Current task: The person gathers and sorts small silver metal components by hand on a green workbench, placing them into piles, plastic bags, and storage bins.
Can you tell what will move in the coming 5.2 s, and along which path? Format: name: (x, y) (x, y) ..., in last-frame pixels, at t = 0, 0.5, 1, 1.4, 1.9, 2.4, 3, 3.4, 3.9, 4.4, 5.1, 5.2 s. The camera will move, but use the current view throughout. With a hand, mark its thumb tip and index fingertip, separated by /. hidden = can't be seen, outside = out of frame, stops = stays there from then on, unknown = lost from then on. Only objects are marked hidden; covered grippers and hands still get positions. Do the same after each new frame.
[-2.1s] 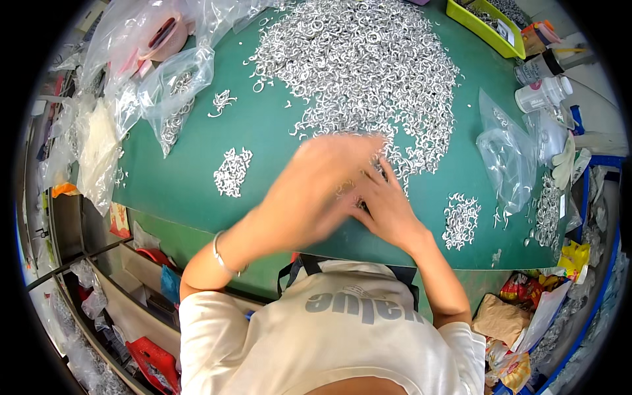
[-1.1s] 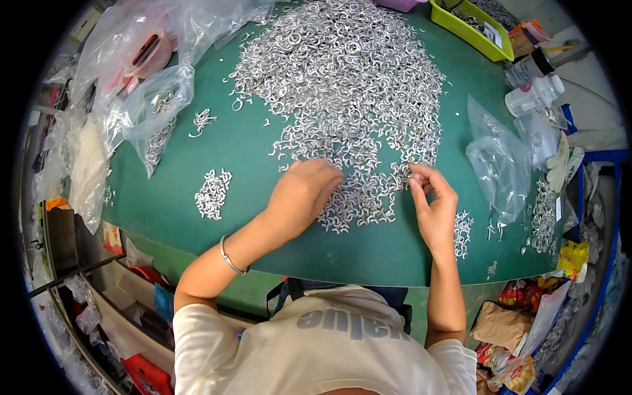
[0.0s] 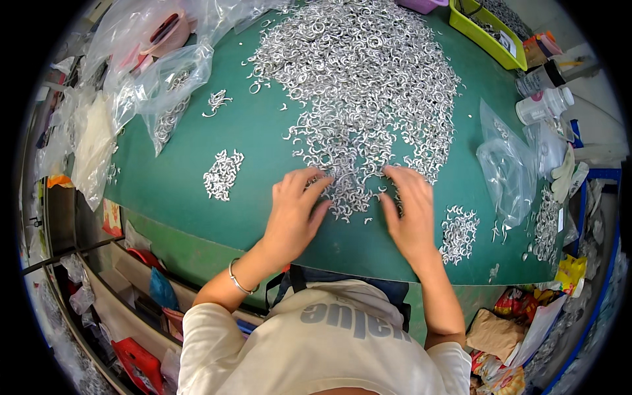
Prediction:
long curved metal piece: hidden (360, 181) (345, 224) (351, 240) stops
long curved metal piece: hidden hidden hidden hidden hidden hidden hidden (398, 172) (363, 239) stops
small silver metal hook: hidden hidden hidden hidden hidden hidden hidden hidden hidden (375, 166) (342, 214) (323, 192)
left hand: (323, 205)/(331, 180) (327, 211)/(331, 186) (348, 220)/(357, 207) (347, 242)/(349, 227) (348, 238)/(350, 227) (352, 241)/(357, 233) (351, 243)/(356, 235) (352, 244)/(357, 237) (349, 246)/(356, 235) (355, 247)/(362, 231) (339, 218)/(348, 215) (321, 198)/(324, 195)
right hand: (384, 196)/(388, 169) (375, 182)/(373, 164) (380, 208)/(383, 188) (389, 188)/(395, 169) (394, 185)/(395, 174) (385, 172)/(391, 159) (393, 185)/(396, 169) (396, 180)/(397, 164) (378, 214)/(377, 196) (384, 177)/(376, 160) (357, 225)/(354, 201) (358, 224)/(356, 200)

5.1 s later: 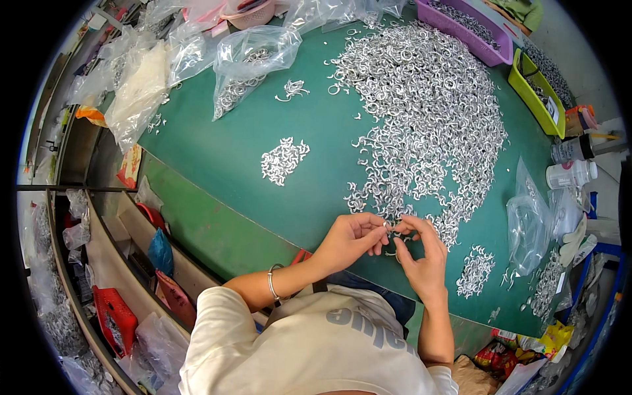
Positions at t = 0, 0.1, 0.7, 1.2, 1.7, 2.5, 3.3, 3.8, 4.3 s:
small silver metal hook: (387, 227) (375, 202) hidden hidden hidden hidden hidden hidden hidden
left hand: (383, 230)/(390, 229) (373, 207)/(375, 205) (374, 246)/(379, 238) (387, 262)/(397, 252) (323, 117)/(325, 111) (361, 226)/(370, 209) (375, 225)/(388, 216) (433, 253)/(457, 232) (418, 238)/(443, 211)
right hand: (397, 240)/(404, 218) (398, 239)/(405, 217) (398, 267)/(404, 248) (420, 260)/(429, 245) (415, 257)/(418, 246) (423, 239)/(433, 222) (402, 245)/(413, 226) (479, 273)/(484, 270) (496, 270)/(508, 267)

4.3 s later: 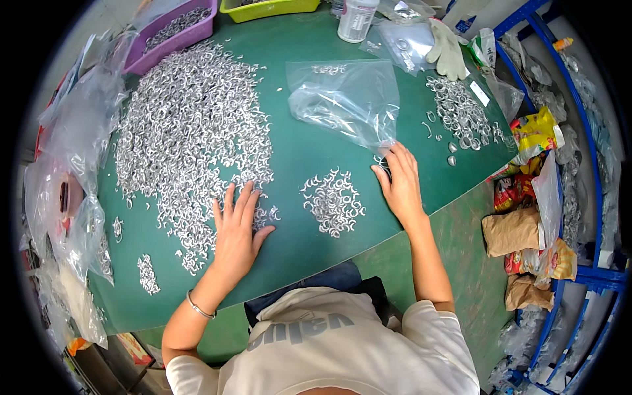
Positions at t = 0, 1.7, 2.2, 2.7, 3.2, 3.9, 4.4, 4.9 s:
left hand: (266, 228)/(255, 192) (234, 254)/(225, 235) (242, 258)/(232, 240) (230, 249)/(228, 229) (260, 219)/(259, 216) (162, 261)/(162, 258) (122, 229)/(121, 224) (234, 271)/(221, 244)
right hand: (377, 167)/(385, 151) (247, 190)/(232, 186) (247, 192)/(232, 185) (387, 166)/(381, 150) (372, 184)/(372, 171) (282, 228)/(276, 211) (269, 228)/(259, 207) (248, 259)/(221, 226)

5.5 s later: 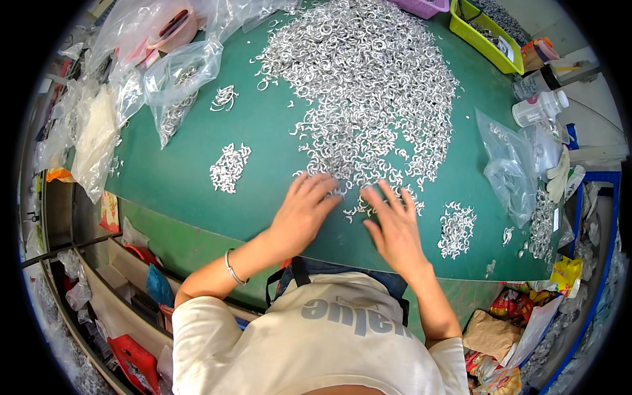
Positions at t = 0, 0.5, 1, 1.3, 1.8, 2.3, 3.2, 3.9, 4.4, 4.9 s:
left hand: (323, 211)/(337, 199) (337, 225)/(342, 213) (333, 232)/(336, 224) (350, 241)/(354, 232) (340, 233)/(349, 219) (351, 225)/(363, 210) (356, 229)/(370, 211) (354, 228)/(368, 215) (367, 246)/(386, 228) (355, 239)/(370, 222)
right hand: (369, 221)/(370, 189) (382, 230)/(386, 205) (368, 251)/(369, 229) (374, 247)/(375, 229) (403, 254)/(403, 239) (389, 251)/(392, 228) (397, 235)/(403, 210) (407, 239)/(418, 218) (410, 225)/(419, 205) (406, 251)/(421, 227)

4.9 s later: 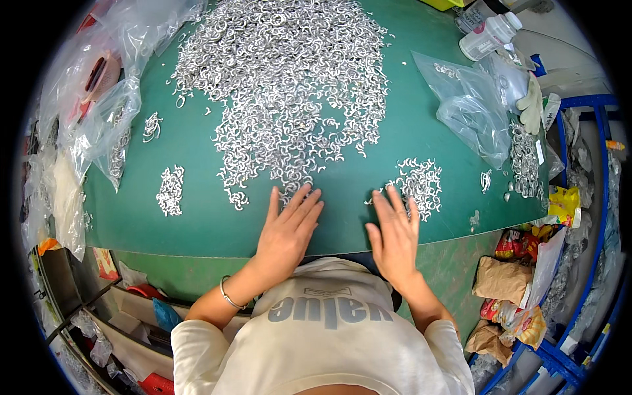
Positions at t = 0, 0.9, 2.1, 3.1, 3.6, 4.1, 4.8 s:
left hand: (310, 227)/(319, 205) (333, 265)/(344, 242) (168, 192)/(173, 181) (253, 177)/(255, 168) (265, 192)/(267, 180) (264, 170)/(272, 143) (303, 246)/(318, 224)
right hand: (369, 225)/(377, 196) (346, 239)/(357, 203) (304, 235)/(296, 219) (326, 200)/(312, 167) (315, 244)/(295, 216) (304, 197)/(292, 164) (305, 174)/(291, 149)

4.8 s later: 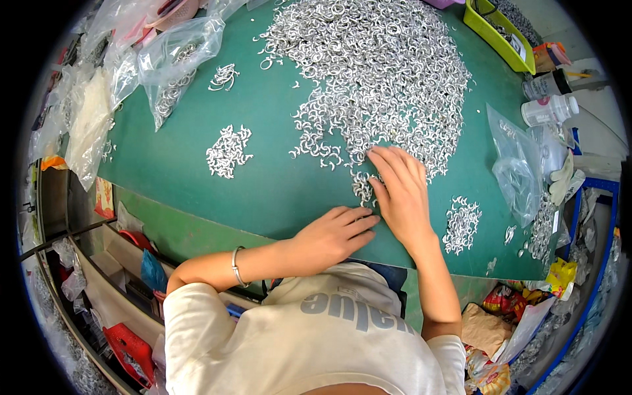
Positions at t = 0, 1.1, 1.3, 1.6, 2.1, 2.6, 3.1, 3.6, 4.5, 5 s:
handful of silver metal rings: hidden hidden (401, 111) (358, 165) (360, 143) (359, 141) (361, 142) (353, 135) (355, 133) (357, 141)
left hand: (349, 247)/(370, 231) (307, 112)/(307, 100) (317, 110)/(316, 98) (365, 137)/(384, 151) (367, 131)/(376, 122) (360, 124)/(374, 123) (359, 124)/(376, 126) (364, 124)/(376, 117) (348, 105)/(376, 113) (353, 115)/(375, 118)
right hand: (375, 180)/(373, 153) (369, 114)/(363, 92) (399, 124)/(397, 102) (378, 150)/(378, 124) (399, 110)/(405, 91) (403, 115)/(407, 93) (384, 122)/(384, 104) (396, 99)/(393, 84) (381, 107)/(382, 81) (395, 106)/(395, 82)

